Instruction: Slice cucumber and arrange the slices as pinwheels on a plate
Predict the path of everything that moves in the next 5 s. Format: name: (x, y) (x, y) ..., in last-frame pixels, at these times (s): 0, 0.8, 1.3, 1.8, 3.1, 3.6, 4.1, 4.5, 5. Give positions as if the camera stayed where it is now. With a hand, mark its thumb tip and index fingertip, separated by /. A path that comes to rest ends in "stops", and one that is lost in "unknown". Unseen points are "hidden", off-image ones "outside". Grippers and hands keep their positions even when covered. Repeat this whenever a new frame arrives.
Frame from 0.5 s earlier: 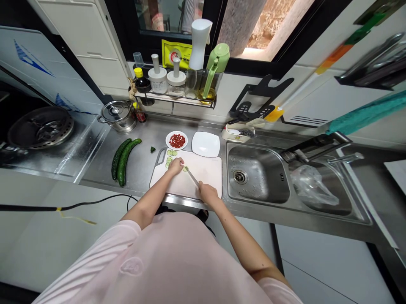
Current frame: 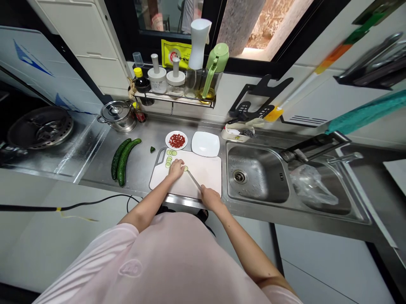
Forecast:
kitchen knife with black handle: (197, 183) (203, 173) (202, 174) (203, 173) (200, 173) (200, 171) (200, 172) (196, 180) (195, 182)
cucumber slice: (186, 169) (186, 168) (183, 169) (168, 167) hidden hidden hidden hidden hidden
cucumber slice: hidden hidden hidden hidden (174, 153) (181, 160) (184, 167) stops
left hand: (184, 167)/(184, 164) (184, 169)/(184, 166) (182, 169)/(182, 167) (166, 169)/(166, 167) (174, 155)/(173, 152) (179, 159)/(181, 158) (182, 162)/(183, 161) stops
right hand: (204, 193)/(202, 191) (206, 185)/(208, 176) (205, 184)/(207, 186) (205, 184)/(208, 186) (204, 183)/(206, 185) (204, 183)/(206, 184) (203, 183)/(206, 184) (201, 190)/(204, 192) (201, 192)/(203, 193)

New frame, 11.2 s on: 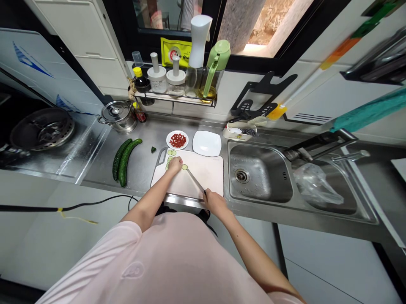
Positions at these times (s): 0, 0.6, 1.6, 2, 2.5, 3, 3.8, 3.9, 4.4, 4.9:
kitchen knife with black handle: (199, 184) (205, 176) (202, 173) (202, 173) (202, 173) (202, 173) (201, 174) (199, 176) (198, 182) (197, 182)
cucumber slice: (185, 167) (186, 167) (169, 170) (168, 170) (168, 170) (167, 170) (167, 170) (167, 170) hidden hidden
cucumber slice: (174, 153) (174, 153) (174, 153) (174, 153) (174, 153) (174, 153) (186, 168) stops
left hand: (181, 164)/(182, 163) (184, 168)/(185, 165) (167, 170)/(167, 170) (166, 170)/(167, 169) (172, 157)/(170, 152) (172, 154)/(173, 152) (184, 165)/(185, 163) stops
right hand: (204, 194)/(206, 195) (209, 189)/(211, 191) (205, 184)/(208, 185) (205, 184)/(208, 185) (205, 184)/(208, 185) (205, 184)/(208, 185) (204, 185)/(207, 186) (203, 187)/(206, 188) (202, 192)/(205, 193) (202, 192)/(204, 193)

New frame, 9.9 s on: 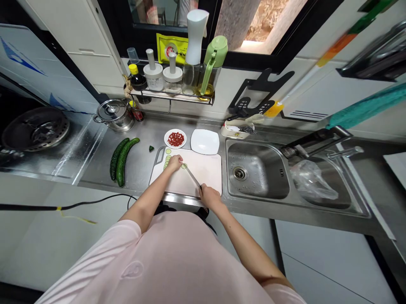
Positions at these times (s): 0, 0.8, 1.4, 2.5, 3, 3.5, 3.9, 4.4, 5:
kitchen knife with black handle: (195, 179) (195, 180) (196, 182) (206, 176) stops
cucumber slice: (184, 166) (184, 166) (185, 166) (185, 167) (168, 172) stops
cucumber slice: (167, 151) (167, 151) (167, 151) (167, 151) (167, 151) (167, 151) (167, 151) (168, 152) (178, 158)
left hand: (181, 164)/(182, 161) (181, 164)/(183, 161) (180, 164)/(183, 161) (184, 167)/(183, 167) (166, 172)/(166, 171) (164, 172)/(165, 171) (165, 160)/(165, 156) (168, 153)/(168, 150) (176, 157)/(178, 156)
right hand: (200, 189)/(202, 190) (200, 190)/(203, 191) (201, 192)/(204, 193) (210, 189)/(213, 190) stops

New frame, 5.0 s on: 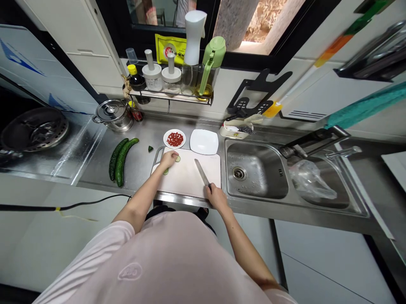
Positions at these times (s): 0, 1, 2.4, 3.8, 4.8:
kitchen knife with black handle: (203, 175) (196, 181) stops
cucumber slice: (178, 158) (184, 167) stops
left hand: (175, 157)/(178, 156) (182, 164)/(182, 162) stops
right hand: (207, 187)/(210, 189) (201, 192)/(204, 194) (202, 193)/(205, 194) (199, 188)/(202, 189) (202, 191)/(204, 192)

